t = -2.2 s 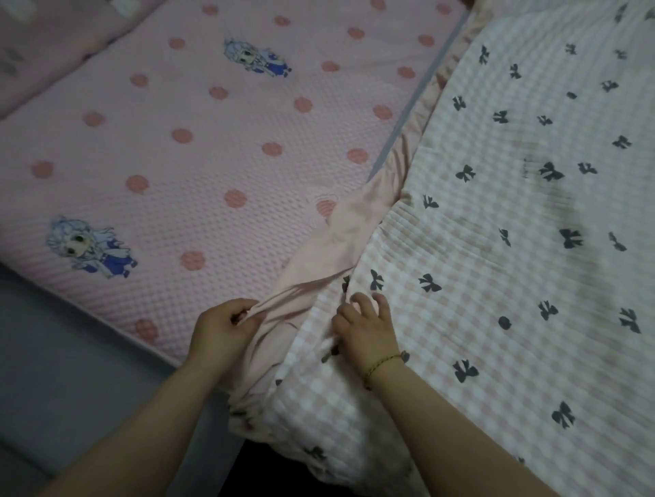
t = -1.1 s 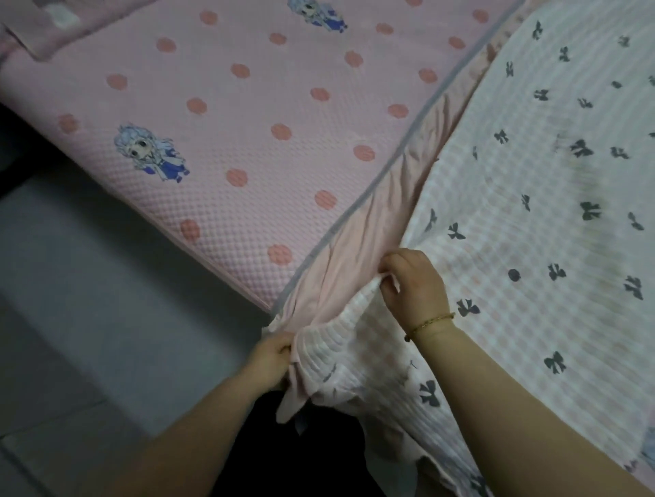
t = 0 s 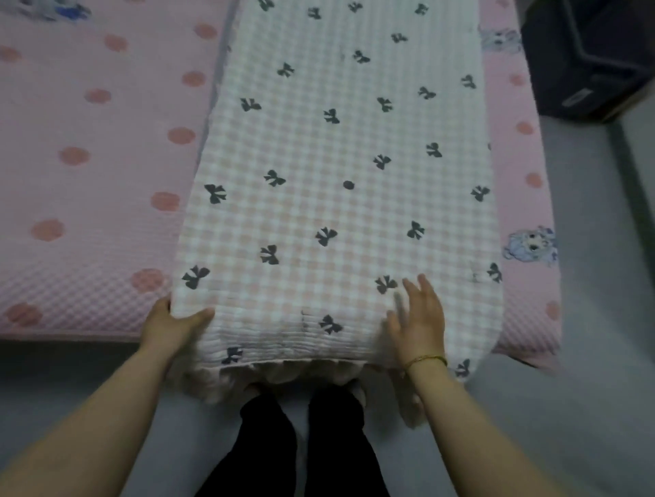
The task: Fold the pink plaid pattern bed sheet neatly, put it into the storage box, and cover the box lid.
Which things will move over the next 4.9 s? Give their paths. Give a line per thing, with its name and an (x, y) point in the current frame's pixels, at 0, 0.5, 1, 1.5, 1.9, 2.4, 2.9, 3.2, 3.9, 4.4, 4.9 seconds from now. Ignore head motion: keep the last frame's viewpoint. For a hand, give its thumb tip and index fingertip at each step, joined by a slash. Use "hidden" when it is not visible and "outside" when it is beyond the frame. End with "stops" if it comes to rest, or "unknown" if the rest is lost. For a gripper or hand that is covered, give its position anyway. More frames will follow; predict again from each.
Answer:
pink plaid bed sheet with bows: (348, 164) (360, 190) (442, 88) outside outside outside (419, 58) (429, 101) (396, 83) (383, 99) (400, 121)
left hand: (211, 311)/(189, 306) (225, 372)/(222, 368) (197, 293)/(191, 309) (186, 16)/(191, 18) (229, 173)/(218, 179) (209, 178)/(195, 188) (211, 273)/(203, 277) (288, 331)/(252, 317) (272, 104)/(265, 60) (340, 201)/(325, 183) (288, 315)/(237, 332)
right hand: (382, 314)/(399, 279) (456, 352)/(462, 351) (548, 339)/(533, 340) (556, 97)/(537, 91) (457, 207)/(479, 210) (466, 188)/(485, 204) (527, 272)/(536, 276) (519, 339)/(530, 303) (404, 213)/(411, 184) (391, 210)/(401, 190) (473, 297)/(485, 263)

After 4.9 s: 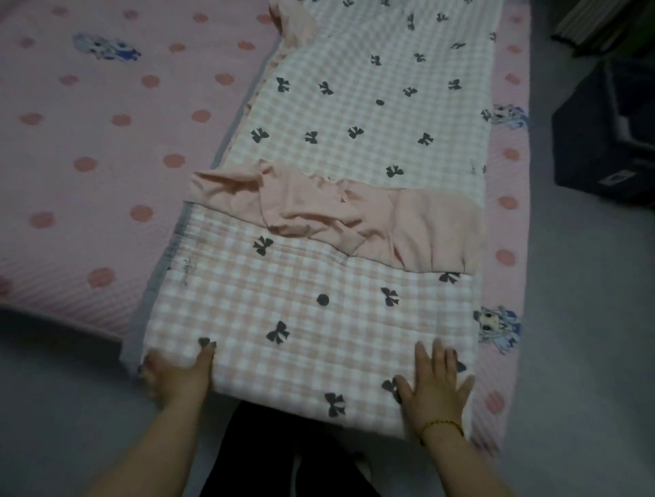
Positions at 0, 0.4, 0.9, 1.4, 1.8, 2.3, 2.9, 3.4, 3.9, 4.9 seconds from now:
pink plaid bed sheet with bows: (353, 179) (357, 188) (363, 174) (347, 139) (388, 54) (375, 88) (370, 92) (363, 95) (354, 181) (356, 104)
left hand: (208, 340)/(159, 345) (206, 338)/(206, 331) (75, 338)/(77, 337) (123, 257)/(134, 251) (223, 73)/(217, 98) (275, 185)/(254, 166) (257, 198)/(257, 212) (224, 207)/(226, 215) (199, 349)/(176, 354) (279, 110)/(271, 115)
right hand: (399, 367)/(424, 335) (447, 422)/(449, 419) outside/(525, 480) (575, 423)/(545, 409) (578, 200)/(563, 203) (449, 236)/(481, 231) (457, 250)/(464, 266) (462, 283)/(470, 280) (460, 429)/(486, 422) (300, 212)/(323, 189)

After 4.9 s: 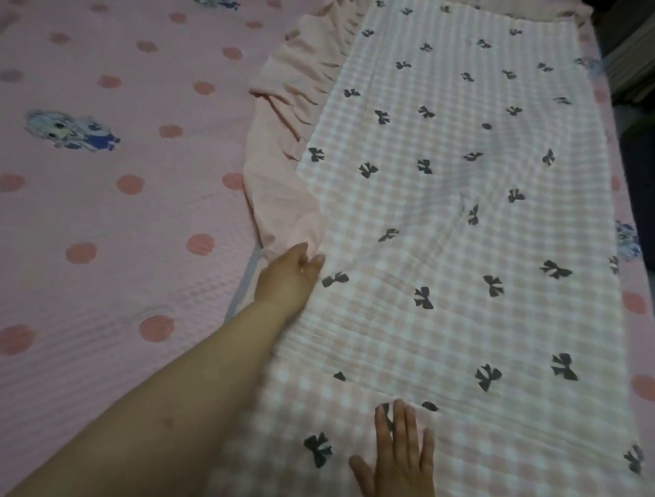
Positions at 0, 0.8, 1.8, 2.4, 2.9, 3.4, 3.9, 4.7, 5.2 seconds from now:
pink plaid bed sheet with bows: (440, 256) (444, 233) (434, 224) (390, 211) (418, 228) (439, 399) outside hidden hidden
left hand: (319, 254)/(303, 248) (329, 261)/(339, 268) (322, 259)/(319, 236) (264, 301)/(266, 309) (239, 339)/(226, 312) outside outside unknown
right hand: (354, 430)/(385, 378) (335, 204)/(369, 195) (375, 225)/(370, 239) (279, 222)/(270, 217) (322, 333)/(327, 291) outside outside unknown

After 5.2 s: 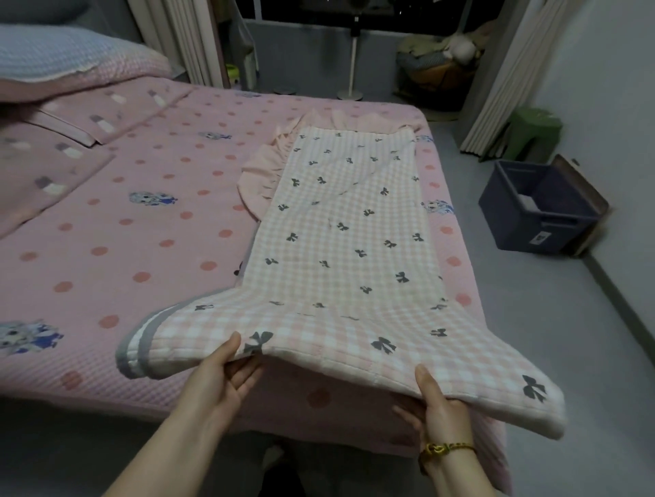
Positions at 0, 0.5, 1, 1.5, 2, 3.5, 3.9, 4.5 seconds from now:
pink plaid bed sheet with bows: (343, 272) (330, 200) (331, 203) (326, 194) (322, 191) (330, 186) (336, 187) (334, 192)
left hand: (244, 334)/(246, 336) (278, 212)/(283, 211) (289, 234)/(278, 220) (283, 228)/(254, 231) (282, 217)/(267, 219) (297, 191)/(300, 193) (287, 185)/(284, 191) (291, 213)/(275, 213)
right hand: (408, 362)/(416, 373) (402, 239)/(394, 246) (342, 243)/(353, 235) (303, 226)/(319, 217) (286, 195)/(279, 182) (312, 197)/(319, 190) (313, 211)/(318, 208) (317, 211)/(320, 202)

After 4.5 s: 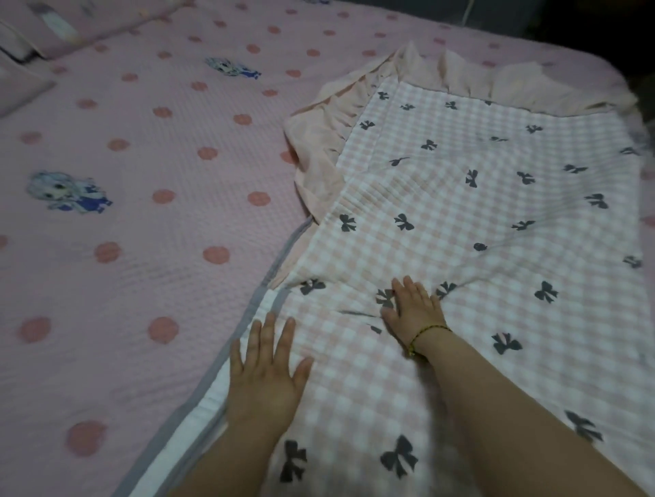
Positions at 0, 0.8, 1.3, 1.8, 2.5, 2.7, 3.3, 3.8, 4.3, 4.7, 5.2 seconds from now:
pink plaid bed sheet with bows: (440, 282) (466, 462) outside outside outside outside outside outside (418, 305) (409, 340) (459, 318)
left hand: (313, 351)/(284, 305) outside outside unknown
right hand: (383, 302)/(394, 273) outside outside unknown

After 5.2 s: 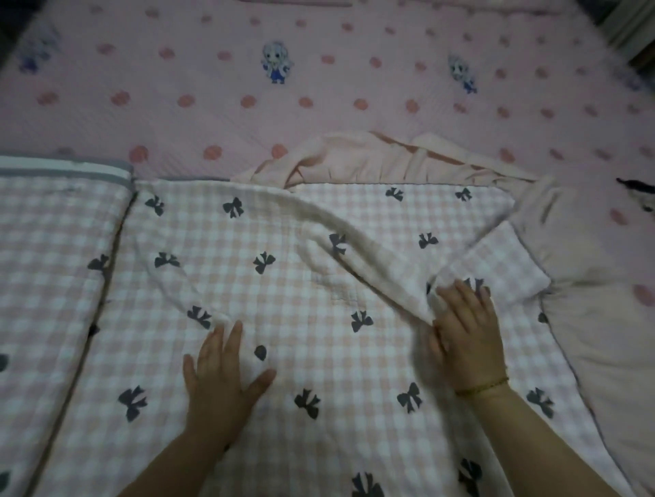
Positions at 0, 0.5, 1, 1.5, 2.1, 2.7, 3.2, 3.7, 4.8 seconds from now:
pink plaid bed sheet with bows: (307, 333) (320, 296) (354, 271) (377, 267) (426, 263) (447, 272) (458, 274) (361, 280) (361, 271)
left hand: (279, 355)/(239, 322) (327, 299)/(331, 263) (310, 174)/(288, 145) (361, 233)/(354, 232) (430, 161)/(428, 161) (485, 215)/(488, 188) (506, 231)/(511, 232) (341, 292)/(346, 260) (309, 192)/(302, 166)
right hand: (435, 316)/(438, 293) (398, 282)/(410, 266) (403, 290)/(418, 279) (399, 297)/(420, 278) (402, 288)/(411, 277) (399, 293)/(422, 271) (398, 293)/(415, 274) (402, 293)/(419, 278) (526, 190)/(522, 185)

